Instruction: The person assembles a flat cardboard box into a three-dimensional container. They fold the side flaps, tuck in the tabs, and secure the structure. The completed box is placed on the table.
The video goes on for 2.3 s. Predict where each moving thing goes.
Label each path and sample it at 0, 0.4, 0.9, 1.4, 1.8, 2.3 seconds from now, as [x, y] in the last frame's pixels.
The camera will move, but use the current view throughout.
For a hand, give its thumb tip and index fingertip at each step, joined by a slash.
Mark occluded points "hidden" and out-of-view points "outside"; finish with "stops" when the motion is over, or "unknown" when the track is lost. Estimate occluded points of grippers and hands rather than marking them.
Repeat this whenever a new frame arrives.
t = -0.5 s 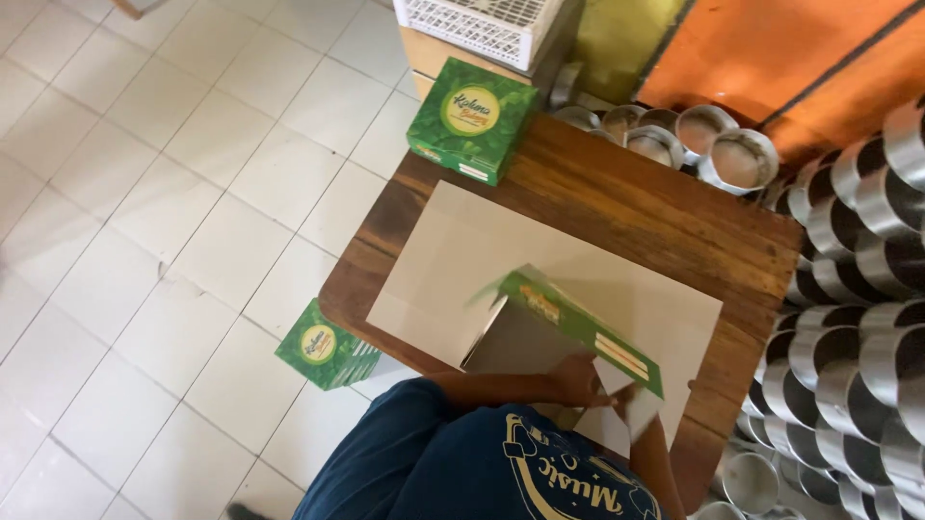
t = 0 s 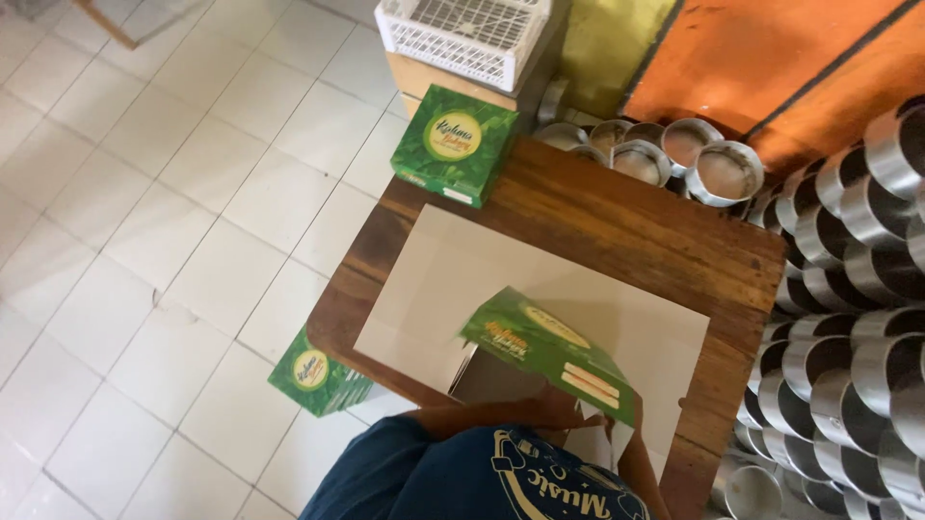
left hand: [603, 430]/[606, 387] [598, 435]/[604, 403] [589, 433]/[591, 416] [595, 396]/[601, 374] [583, 378]/[574, 331] [571, 380]/[565, 372]
right hand: [613, 385]/[607, 380] [586, 397]/[594, 385] [585, 393]/[585, 379] [589, 386]/[658, 377] [598, 369]/[608, 345] [612, 409]/[601, 364]

